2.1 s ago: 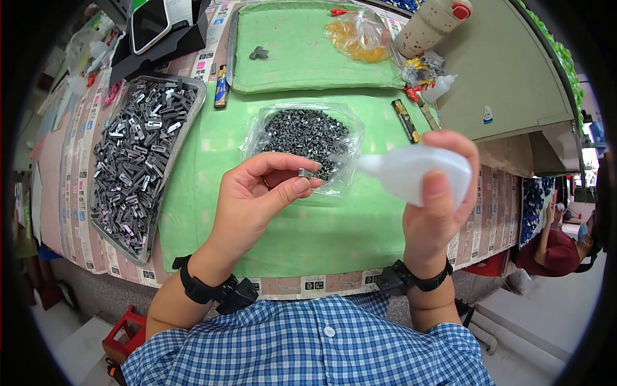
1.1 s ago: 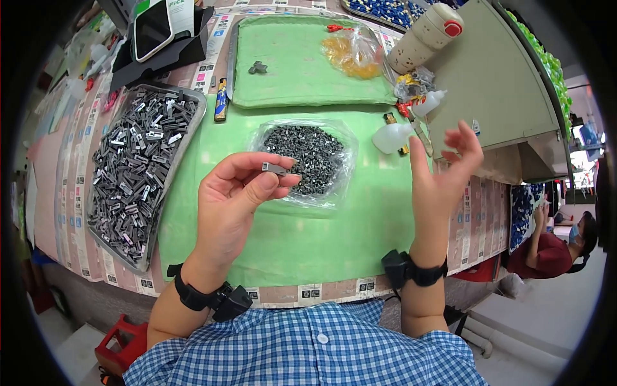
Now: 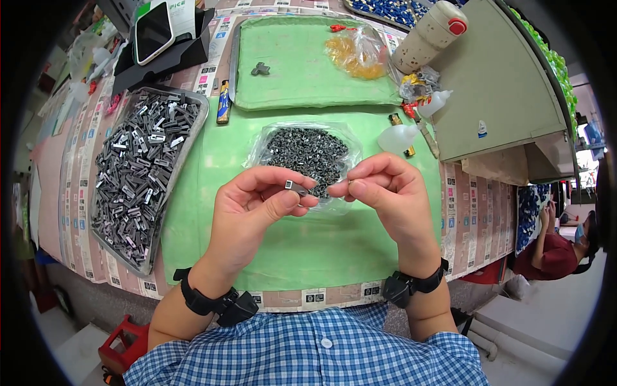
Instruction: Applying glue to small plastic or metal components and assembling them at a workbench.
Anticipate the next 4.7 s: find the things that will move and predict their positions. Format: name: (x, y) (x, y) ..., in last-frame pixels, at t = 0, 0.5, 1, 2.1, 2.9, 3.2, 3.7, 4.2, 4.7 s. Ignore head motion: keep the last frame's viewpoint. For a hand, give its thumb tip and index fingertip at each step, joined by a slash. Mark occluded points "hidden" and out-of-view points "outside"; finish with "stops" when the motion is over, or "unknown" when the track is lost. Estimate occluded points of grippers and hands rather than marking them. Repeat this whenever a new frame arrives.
gray rectangular metal housing: (296, 187) (297, 191) (312, 203) (293, 192) (291, 190) (296, 191) (312, 203) (313, 211) (314, 211)
tiny dark metal insert: (348, 183) (359, 201) (322, 212) (366, 216) (365, 220) (358, 219) (326, 205) (320, 210) (319, 212)
left hand: (294, 194)/(297, 175) (296, 198)/(300, 181) (309, 210)/(314, 193) (293, 200)/(296, 181) (287, 198)/(291, 178) (294, 197)/(298, 178) (309, 211)/(309, 191) (310, 218)/(312, 203) (306, 214)/(314, 204)
right hand: (357, 183)/(353, 173) (365, 200)/(359, 191) (327, 221)/(337, 207) (381, 224)/(384, 214) (374, 224)/(377, 217) (368, 226)/(374, 217) (338, 208)/(356, 201) (332, 209)/(350, 203) (331, 212)/(350, 208)

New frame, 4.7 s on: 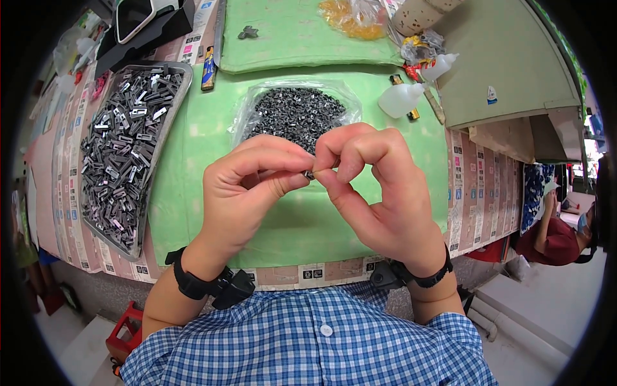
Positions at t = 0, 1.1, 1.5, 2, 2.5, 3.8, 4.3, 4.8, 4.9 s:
gray rectangular metal housing: (308, 175) (310, 182) (315, 191) stops
tiny dark metal insert: (312, 175) (318, 186) (320, 190) (320, 197) (323, 188) (318, 191) stops
left hand: (299, 179)/(307, 166) (304, 192)/(309, 176) (311, 194)/(316, 182) (304, 199)/(308, 188) (305, 193)/(309, 182) (303, 193)/(307, 183) (299, 187)/(310, 187) stops
right hand: (326, 175)/(348, 168) (337, 184)/(346, 176) (338, 188)/(361, 181) (334, 196)/(366, 195) (337, 188)/(371, 188) (329, 191)/(358, 200) (335, 189)/(372, 183) stops

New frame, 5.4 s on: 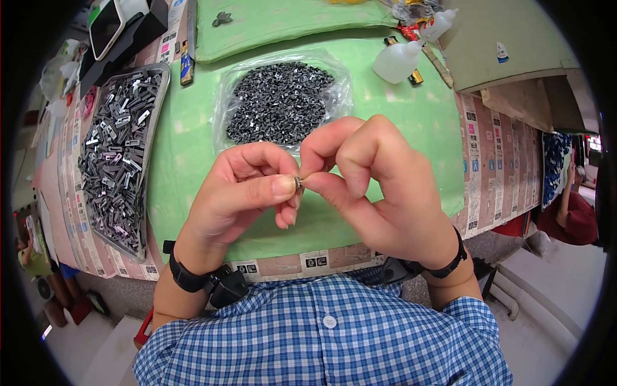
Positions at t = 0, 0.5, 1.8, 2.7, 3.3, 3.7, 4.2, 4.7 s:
gray rectangular metal housing: (297, 182) (298, 195) (297, 210) (294, 210) (296, 205) (294, 200) (292, 197) (290, 194)
tiny dark metal insert: (301, 181) (299, 194) (306, 211) (305, 211) (303, 205) (299, 200) (298, 198) (293, 190)
left hand: (282, 180)/(292, 178) (286, 194)/(289, 184) (294, 225)/(275, 210) (293, 225)/(272, 201) (293, 218)/(280, 191) (291, 217)/(275, 198) unknown
right hand: (317, 181)/(357, 181) (312, 194)/(355, 196) (333, 235)/(356, 226) (328, 232)/(358, 230) (324, 228)/(353, 224) (310, 226)/(337, 225) (312, 220)/(338, 221) (322, 199)/(379, 197)

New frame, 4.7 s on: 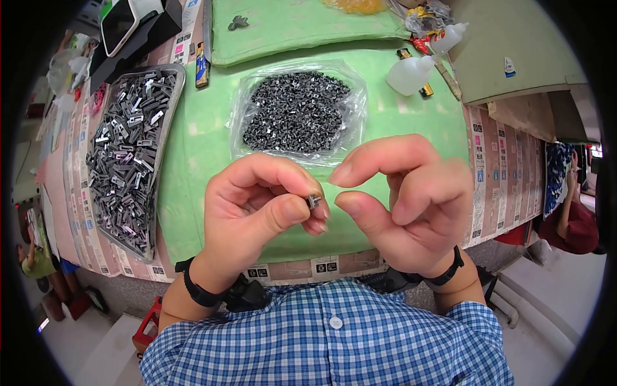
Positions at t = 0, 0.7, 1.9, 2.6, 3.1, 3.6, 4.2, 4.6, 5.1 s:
gray rectangular metal housing: (312, 202) (315, 207) (311, 224) (314, 219) (317, 207) (285, 211) hidden hidden hidden
tiny dark metal insert: (315, 199) (319, 201) (318, 224) (324, 220) (324, 208) hidden hidden hidden hidden
left hand: (297, 206)/(303, 186) (292, 194)/(308, 188) (294, 218)/(279, 193) (306, 229)/(295, 204) (312, 216)/(312, 190) (284, 216)/(283, 204) (264, 220)/(257, 217) (261, 220)/(264, 218) (255, 227)/(265, 222)
right hand: (343, 208)/(398, 208) (330, 217)/(387, 209) (330, 223)/(387, 213) (336, 225)/(387, 217) (336, 216)/(386, 217) (381, 139)/(423, 138) (371, 155)/(394, 148) (361, 154)/(383, 150) (371, 143)/(399, 145)

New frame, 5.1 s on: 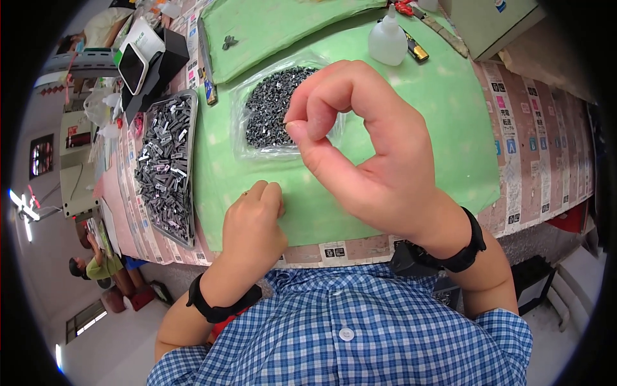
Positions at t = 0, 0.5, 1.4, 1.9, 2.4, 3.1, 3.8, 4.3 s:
gray rectangular metal housing: hidden (275, 197) (298, 193) (298, 195) (315, 160) (391, 93) stops
gray rectangular metal housing: hidden hidden hidden hidden hidden hidden (173, 160) (208, 137)
left hand: (270, 215)/(274, 210) (266, 197)/(256, 196) (270, 201)/(251, 183) (268, 201)/(250, 190) (285, 170)/(280, 160) (179, 169)/(172, 167) (170, 168)/(162, 169) (215, 148)/(205, 118)
right hand: (309, 128)/(323, 125) (315, 127)/(333, 115) (296, 200)/(322, 197) (294, 201)/(314, 197) (313, 168)/(310, 156) (418, 93)/(417, 87) (397, 51)/(418, 17) (391, 59)/(402, 37)

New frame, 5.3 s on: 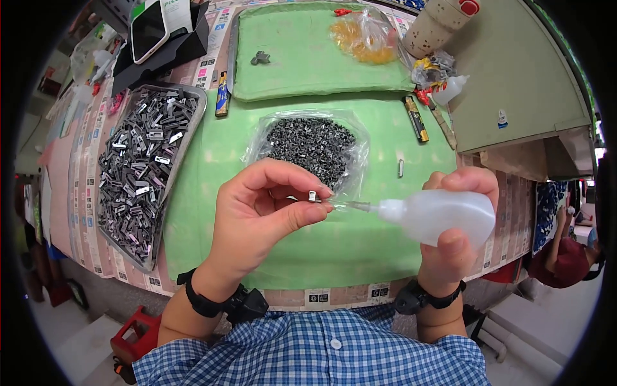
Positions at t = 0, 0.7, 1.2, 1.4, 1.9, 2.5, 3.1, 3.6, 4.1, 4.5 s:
translucent white glue bottle: (442, 216) (424, 215) (463, 154) (425, 136) (406, 122) (399, 124) stops
gray rectangular metal housing: (314, 197) (317, 197) (308, 191) (307, 190) (297, 185) (278, 170) (288, 197) (288, 200) (271, 181) (282, 188)
left hand: (319, 211)/(312, 185) (325, 213)/(312, 186) (318, 207)/(305, 180) (313, 207)/(304, 180) (298, 203)/(301, 173) (283, 180)/(283, 157) (298, 211)/(286, 187) (290, 210)/(286, 190) (264, 191)/(274, 177) (278, 193)/(285, 182)
right hand: (445, 238)/(452, 171) (407, 238)/(435, 174) (477, 167)/(469, 133) (422, 133)/(442, 111) (394, 128)/(415, 101) (342, 172)/(342, 155) (336, 175)/(337, 158) (348, 169)/(349, 154) (336, 178)/(335, 169) (348, 169)/(340, 159)

